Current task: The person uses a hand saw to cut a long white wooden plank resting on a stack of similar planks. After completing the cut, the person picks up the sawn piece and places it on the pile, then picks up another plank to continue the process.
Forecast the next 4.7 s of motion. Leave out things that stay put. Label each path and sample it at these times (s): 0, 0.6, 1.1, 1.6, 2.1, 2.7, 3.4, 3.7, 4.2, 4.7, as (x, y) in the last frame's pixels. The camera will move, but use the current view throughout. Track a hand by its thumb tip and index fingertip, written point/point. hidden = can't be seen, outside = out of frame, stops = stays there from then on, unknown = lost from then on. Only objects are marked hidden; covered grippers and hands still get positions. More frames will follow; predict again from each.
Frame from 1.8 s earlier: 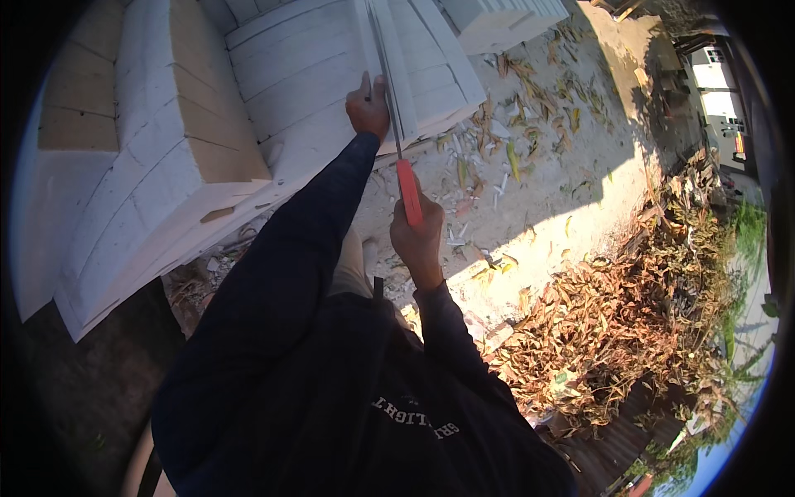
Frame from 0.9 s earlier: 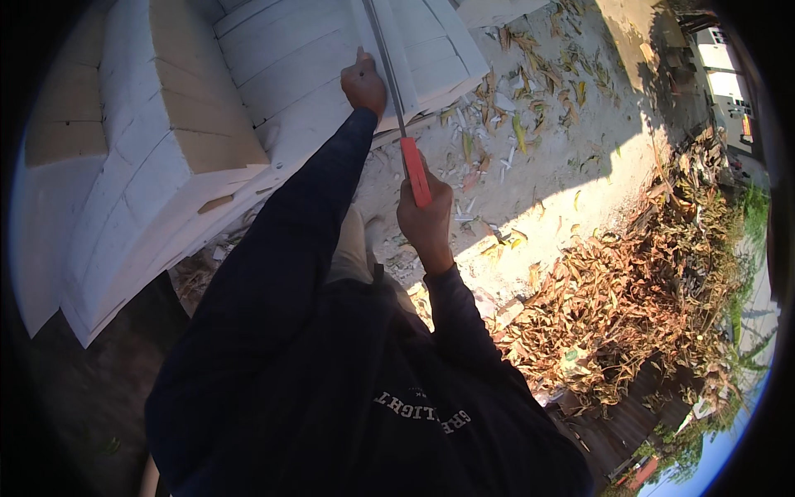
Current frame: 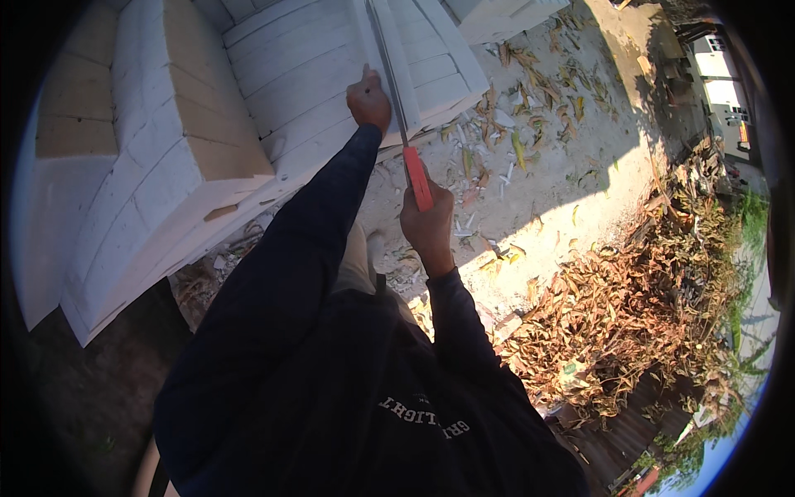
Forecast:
hand saw with red handle: (400, 114) (402, 142) (403, 122) (400, 96) (403, 133) (403, 132) (411, 177) (401, 121) (413, 182) (410, 180)
right hand: (414, 188)/(415, 170) (412, 217)/(419, 187) (415, 192)/(415, 196) (411, 173)/(411, 153) (416, 210)/(420, 177) (415, 209)/(417, 181) (421, 248)/(428, 219) (413, 199)/(417, 171) (426, 254)/(431, 225) (423, 259)/(427, 229)

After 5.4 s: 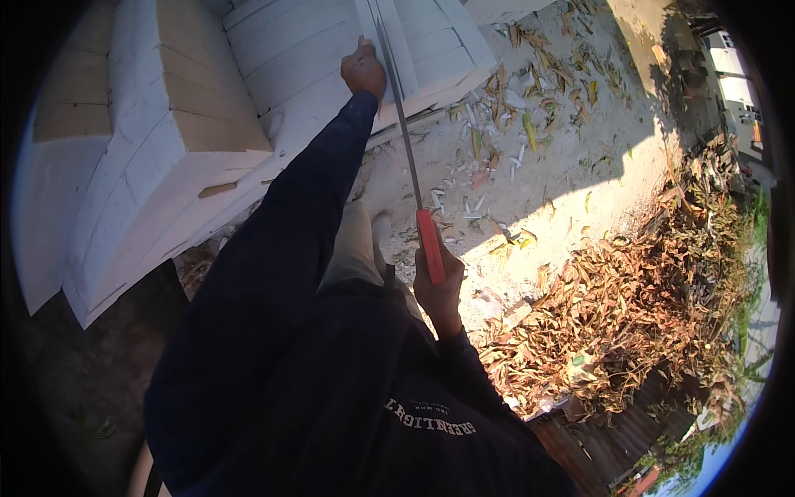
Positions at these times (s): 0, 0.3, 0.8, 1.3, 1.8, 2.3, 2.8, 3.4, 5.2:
hand saw with red handle: (412, 168) (405, 145) (408, 179) (415, 184) (406, 152) (411, 158) (438, 162) (477, 168) (446, 196)
left hand: (365, 41)/(367, 40) (365, 39)/(365, 38) (356, 40)/(356, 39) (361, 43)/(357, 40) (355, 38)/(361, 39) (357, 38)/(357, 37) (358, 42)/(361, 45) (400, 105)/(389, 80) (286, 242)/(274, 233)
right hand: (424, 251)/(434, 218) (412, 217)/(420, 185) (417, 253)/(425, 221) (427, 261)/(436, 228) (413, 231)/(423, 192) (422, 232)/(421, 219) (449, 260)/(457, 223) (479, 263)/(479, 265) (465, 288)/(471, 262)

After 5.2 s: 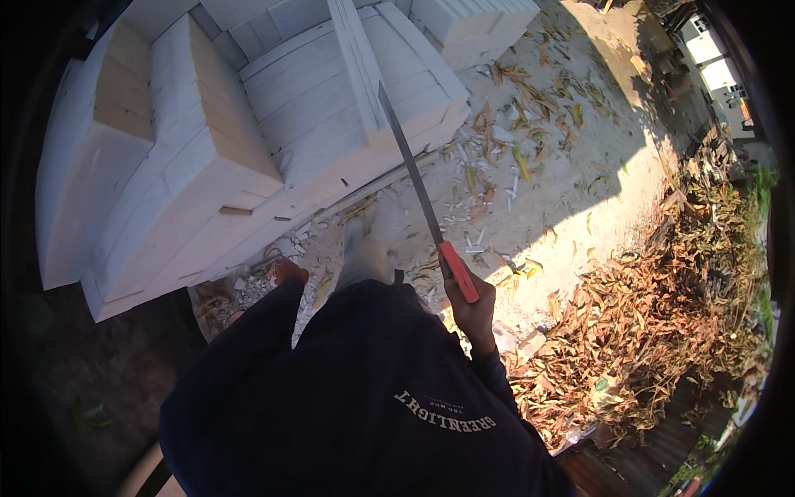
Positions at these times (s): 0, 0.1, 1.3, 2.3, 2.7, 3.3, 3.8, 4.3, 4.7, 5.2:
hand saw with red handle: (424, 199) (422, 199) (414, 205) (419, 200) (412, 187) (409, 178) (409, 178) (406, 169) (404, 161) (399, 152)
left hand: (296, 271)/(286, 263) (298, 274)/(287, 268) (371, 119)/(362, 116) (373, 120)/(361, 104) stops
right hand: (451, 280)/(453, 257) (450, 280)/(452, 257) (433, 285)/(440, 260) (441, 284)/(442, 269) (434, 265)/(436, 248) (434, 253)/(434, 236) (432, 254)/(433, 230) (429, 247)/(430, 227) (427, 235)/(427, 222) (425, 222)/(425, 212)

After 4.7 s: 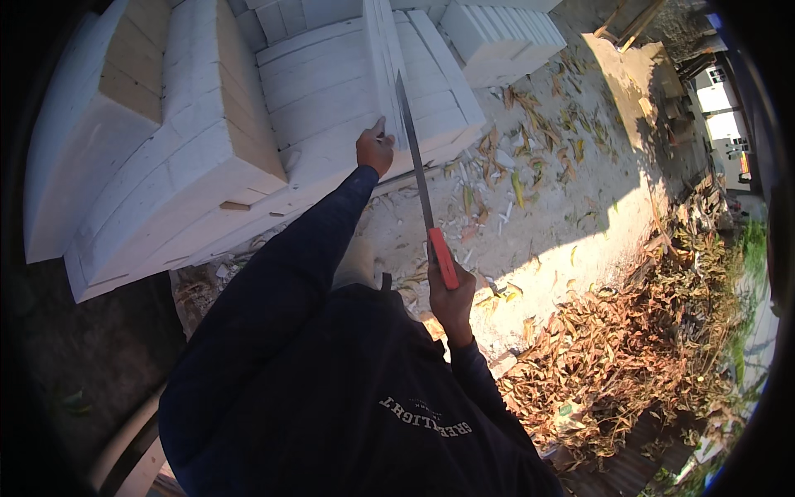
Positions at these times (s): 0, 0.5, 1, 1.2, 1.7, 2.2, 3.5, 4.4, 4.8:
hand saw with red handle: (422, 188) (419, 178) (425, 178) (420, 186) (422, 178) (422, 159) (417, 151) (410, 132) (415, 124)
right hand: (435, 265)/(436, 252) (435, 252)/(435, 242) (447, 253)/(448, 251) (435, 255)/(437, 231) (434, 253)/(441, 227) (440, 239)/(441, 218) (430, 226)/(431, 204) (427, 198)/(427, 173) (431, 193)/(431, 174)

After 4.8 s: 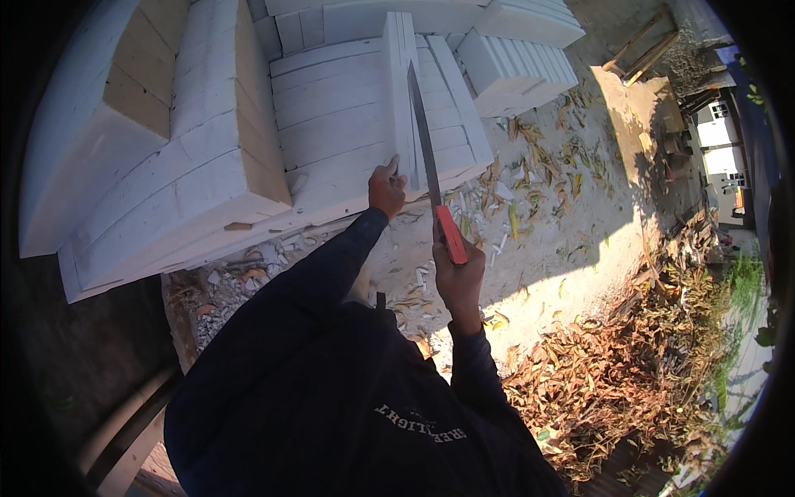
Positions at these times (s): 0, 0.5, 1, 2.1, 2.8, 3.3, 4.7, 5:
hand saw with red handle: (431, 171) (428, 155) (422, 148) (423, 126) (422, 122) (419, 114) (420, 87) (420, 84)
right hand: (440, 243)/(442, 224) (438, 217)/(439, 212) (432, 213)/(433, 201) (433, 194)/(436, 197) (433, 183)/(435, 187) (429, 170)/(431, 175) (427, 138)/(430, 148) (427, 136)/(429, 124)

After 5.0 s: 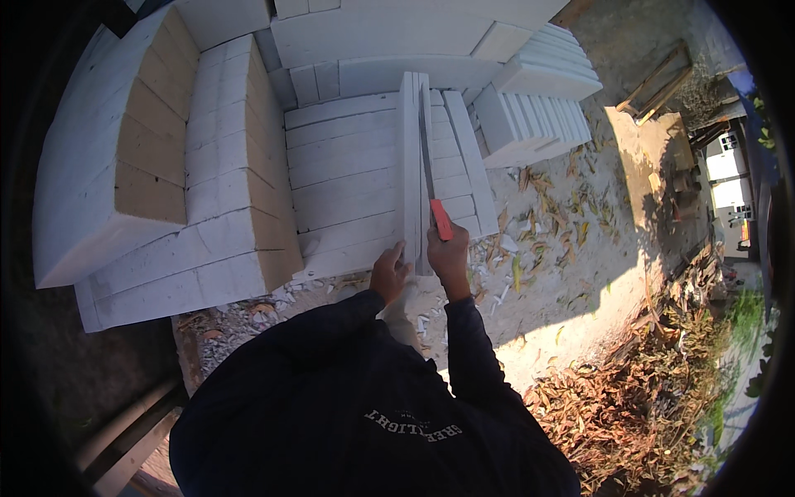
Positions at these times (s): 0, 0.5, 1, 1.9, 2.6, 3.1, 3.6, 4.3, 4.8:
hand saw with red handle: (430, 171) (426, 173) (435, 152) (430, 149) (425, 141) (438, 155) (458, 186) stops
left hand: (409, 266)/(403, 242) (409, 268)/(403, 242) (408, 266)/(402, 242) (408, 268)/(402, 243) (407, 267)/(402, 242) (407, 267)/(401, 242) (357, 271)/(354, 267) (366, 264)/(369, 274) (387, 203)/(396, 222)
right hand: (432, 228)/(435, 214) (424, 231)/(431, 208) (438, 205)/(442, 214) (431, 198)/(435, 204) (426, 188)/(430, 173) (439, 202)/(440, 201) (445, 234)/(460, 214) (401, 236)/(441, 213) (421, 266)/(459, 227)

